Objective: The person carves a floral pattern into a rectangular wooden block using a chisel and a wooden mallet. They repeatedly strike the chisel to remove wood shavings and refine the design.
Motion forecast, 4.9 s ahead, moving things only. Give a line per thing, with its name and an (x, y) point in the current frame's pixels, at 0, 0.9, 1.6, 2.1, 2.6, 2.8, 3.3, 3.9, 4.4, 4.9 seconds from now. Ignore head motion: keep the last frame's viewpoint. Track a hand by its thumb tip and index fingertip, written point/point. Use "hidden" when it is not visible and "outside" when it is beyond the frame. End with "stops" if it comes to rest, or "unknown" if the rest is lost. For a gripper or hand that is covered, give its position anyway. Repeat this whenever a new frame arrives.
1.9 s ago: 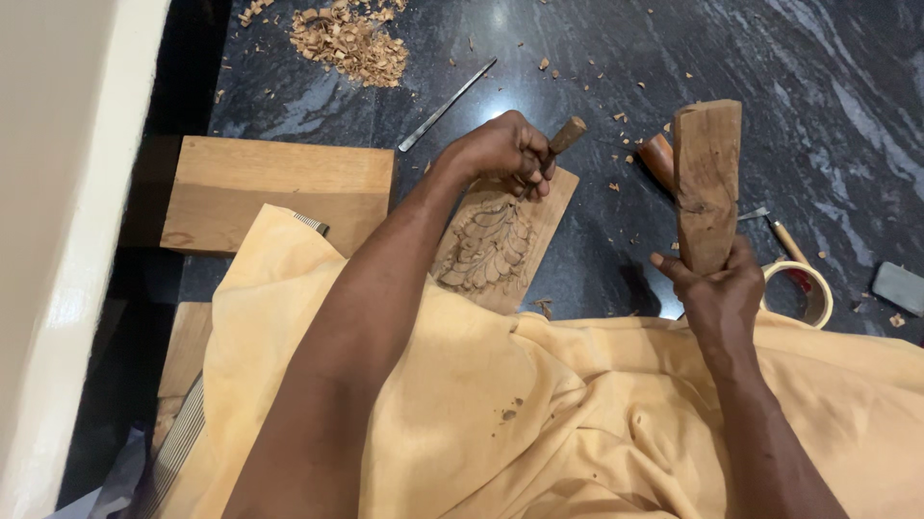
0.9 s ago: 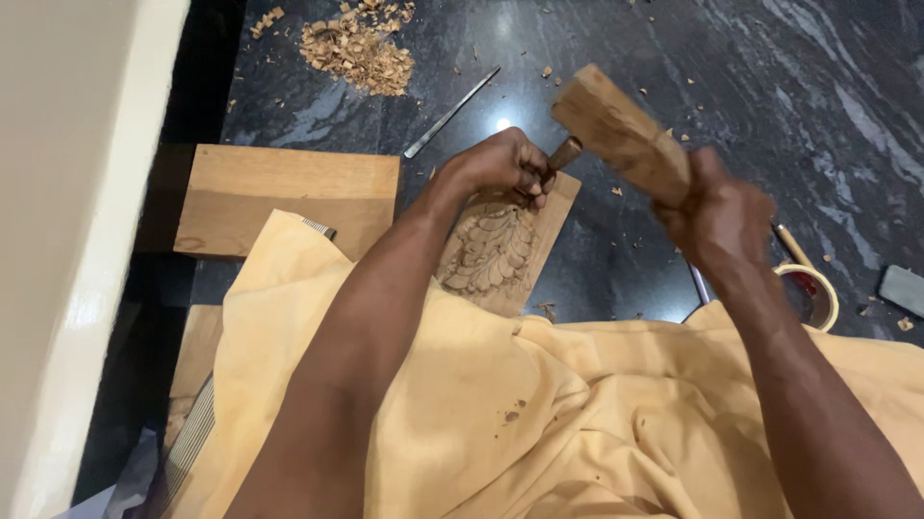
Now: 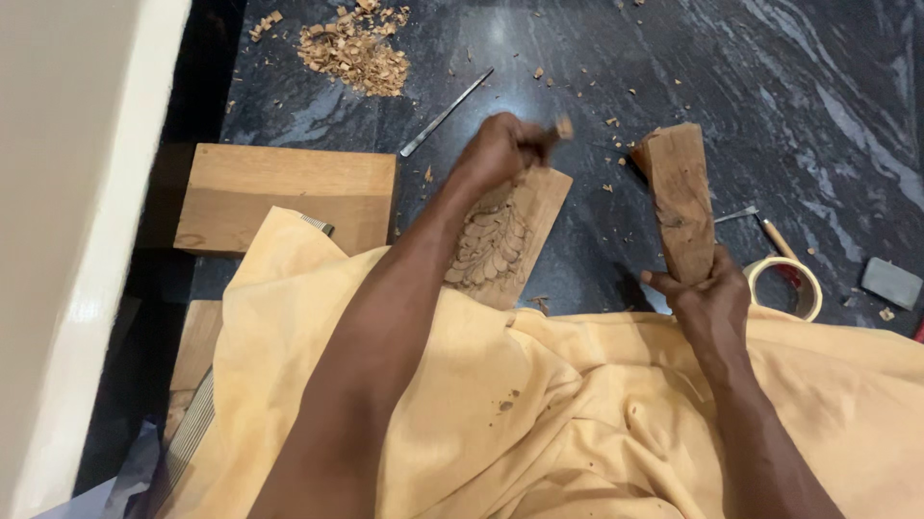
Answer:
small wooden-handled carving chisel: (546, 140) (547, 145) (549, 158) (553, 165) (535, 173) (510, 119) (550, 146) (553, 158) (557, 167) (531, 127)
wooden mallet: (681, 211) (675, 209) (742, 140) (639, 139) (653, 164) (712, 194) (684, 201) (755, 118) (705, 126) (736, 193)
left hand: (530, 154)/(550, 142) (532, 176)/(542, 175) (530, 193)/(536, 190) (528, 192)/(541, 193) (511, 189)/(520, 195) (510, 146)/(521, 140) (534, 178)/(543, 178) (533, 188)/(539, 191) (533, 194)/(541, 197) (523, 158)/(536, 156)
right hand: (649, 273)/(683, 253) (641, 272)/(676, 250) (667, 216)/(721, 195) (644, 201)/(682, 176) (656, 233)/(701, 200) (676, 262)/(720, 235) (654, 267)/(691, 246) (664, 197)/(706, 184) (653, 203)/(695, 178) (686, 263)/(730, 244)

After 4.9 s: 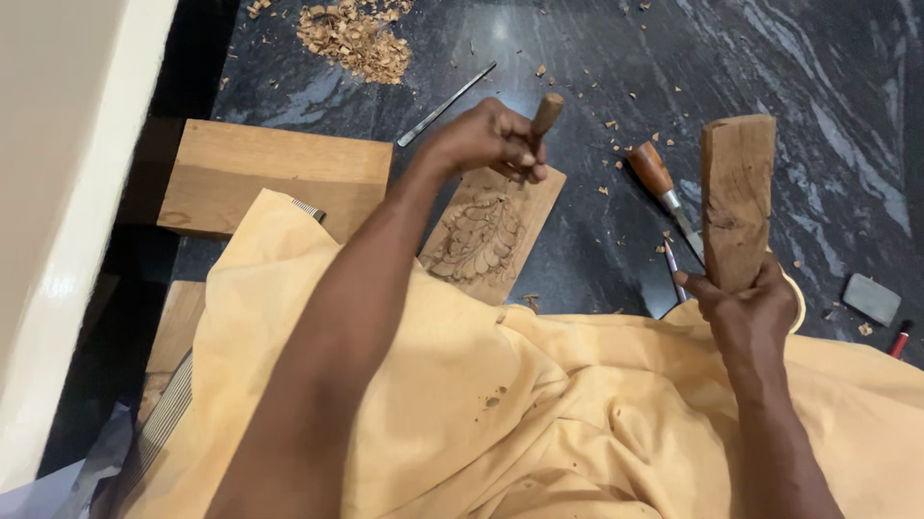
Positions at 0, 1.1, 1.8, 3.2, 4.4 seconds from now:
small wooden-handled carving chisel: (540, 127) (559, 168) (565, 175) (562, 171) (544, 154)
wooden mallet: (738, 211) (641, 169) (667, 170) (702, 207) (686, 204)
left hand: (530, 157)/(543, 157) (535, 192)/(546, 194) (540, 199)/(548, 203) (537, 192)/(545, 197) (515, 176)/(528, 178)
right hand: (683, 275)/(728, 260) (674, 222)/(702, 191) (641, 246)/(678, 213) (656, 271)/(696, 251) (646, 263)/(685, 245)

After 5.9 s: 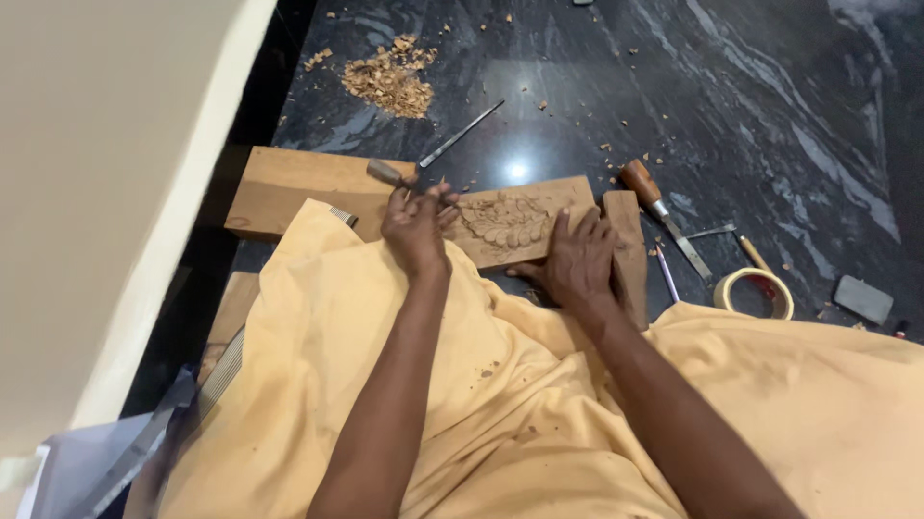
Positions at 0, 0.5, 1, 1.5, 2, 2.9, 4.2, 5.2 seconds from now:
small wooden-handled carving chisel: (400, 180) (441, 163) (455, 177) (484, 179) (496, 170) (509, 176) (491, 178) (480, 182)
wooden mallet: (627, 255) (627, 255) (626, 213) (621, 224) (621, 223) (649, 141) (730, 109) (713, 100)
wooden block with floral carving: (517, 222) (496, 217) stops
left hand: (432, 188)/(419, 177) (468, 173)/(463, 162) (488, 188)/(488, 185) (506, 198)/(509, 191) (514, 197)/(515, 194) (524, 194)/(521, 187) (505, 198)/(509, 190) (500, 198)/(502, 190)
right hand: (511, 273)/(565, 207) (575, 255)/(584, 211) (595, 254)/(614, 243) (609, 277)/(652, 225) (612, 270)/(634, 245) (638, 232)/(667, 186) (672, 159)/(731, 101) (663, 143)/(721, 78)

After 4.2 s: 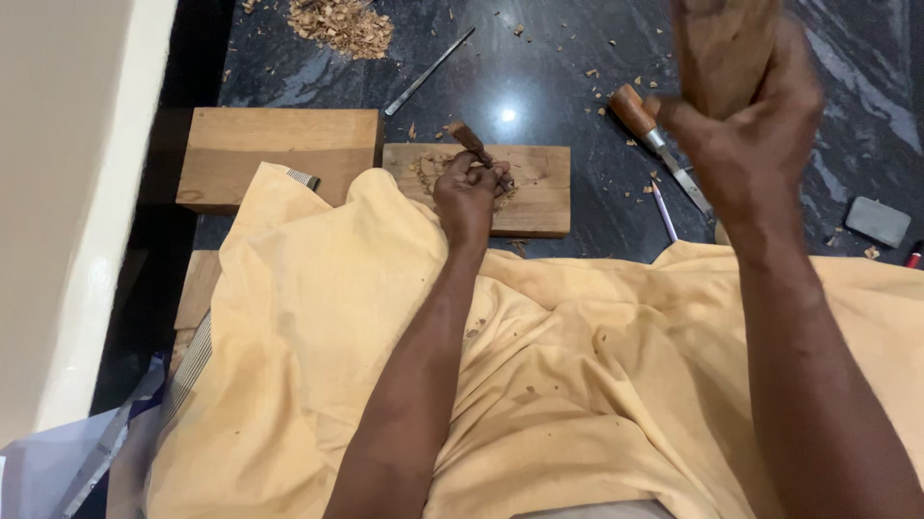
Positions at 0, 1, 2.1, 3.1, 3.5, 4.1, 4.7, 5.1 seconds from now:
small wooden-handled carving chisel: (476, 148) (465, 153) (468, 150) (442, 146) (470, 153) (492, 155) (467, 155) (468, 160)
wooden mallet: (725, 50) (705, 40) (653, 63) (671, 81) (685, 107) (673, 96) (625, 75) (686, 121)
left hand: (492, 168)/(496, 160) (487, 168)/(489, 160) (491, 166)/(495, 164) (471, 164)/(471, 153) (489, 178)/(490, 163) (506, 178)/(504, 172) (497, 171)/(496, 168) (491, 181)/(490, 174)
right hand: (661, 110)/(723, 37) (651, 92)/(710, 11) (629, 137)/(683, 59) (637, 164)/(688, 98) (646, 192)/(693, 139) (632, 182)/(687, 120) (608, 157)/(654, 76) (654, 207)/(696, 156)

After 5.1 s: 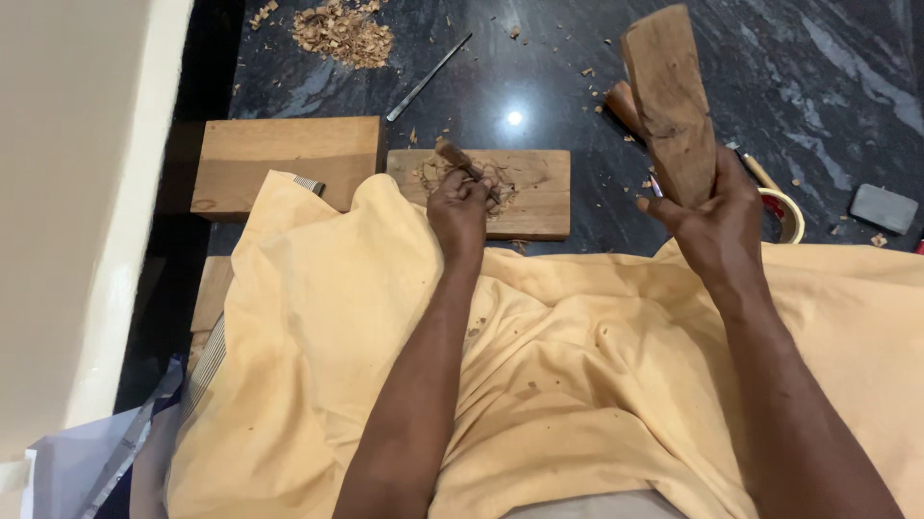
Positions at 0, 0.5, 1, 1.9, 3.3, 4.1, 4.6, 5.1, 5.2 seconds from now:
small wooden-handled carving chisel: (462, 161) (484, 162) (448, 165) (479, 162) (453, 170) (503, 169) (468, 171) (483, 172) (494, 167)
wooden mallet: (674, 115) (693, 67) (656, 82) (671, 85) (677, 98) (542, 132) (676, 105) (662, 102) (679, 85)
left hand: (486, 182)/(485, 174) (499, 182)/(495, 180) (469, 178)/(468, 166) (498, 187)/(494, 181) (482, 188)/(480, 183) (506, 195)/(505, 175) (491, 188)/(493, 186) (501, 188)/(503, 181) (498, 192)/(501, 182)
right hand: (644, 203)/(685, 151) (621, 127)/(680, 59) (626, 172)/(681, 103) (635, 165)/(687, 93) (637, 180)/(682, 120) (611, 147)/(595, 82) (646, 184)/(696, 121) (635, 182)/(683, 116) (642, 158)/(694, 87)

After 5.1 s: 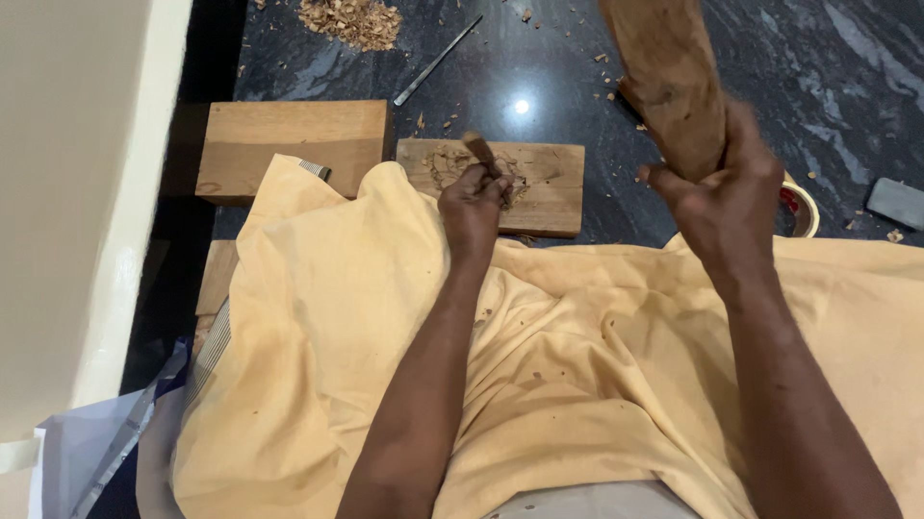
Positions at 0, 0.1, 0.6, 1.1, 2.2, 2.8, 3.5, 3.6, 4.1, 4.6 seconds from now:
small wooden-handled carving chisel: (487, 159) (498, 154) (503, 162) (473, 155) (444, 157) (476, 151) (489, 170) (466, 159) (481, 156) (515, 170)
wooden mallet: (671, 84) (689, 65) (541, 77) (663, 109) (696, 101) (666, 114) (615, 94) (651, 93) (645, 104) (553, 132)
left hand: (505, 175)/(507, 168) (502, 180)/(505, 169) (508, 187)/(506, 172) (495, 180)/(495, 170) (474, 179)/(474, 166) (492, 179)/(496, 169) (503, 188)/(507, 178) (487, 178)/(489, 164) (492, 185)/(499, 168) (500, 193)/(513, 178)
right hand: (642, 167)/(693, 98) (650, 142)/(704, 67) (603, 136)/(591, 78) (646, 197)/(686, 140) (652, 191)/(699, 150) (641, 204)/(680, 170) (617, 176)/(657, 120) (624, 185)/(670, 144) (631, 193)/(673, 164) (610, 179)/(627, 140)

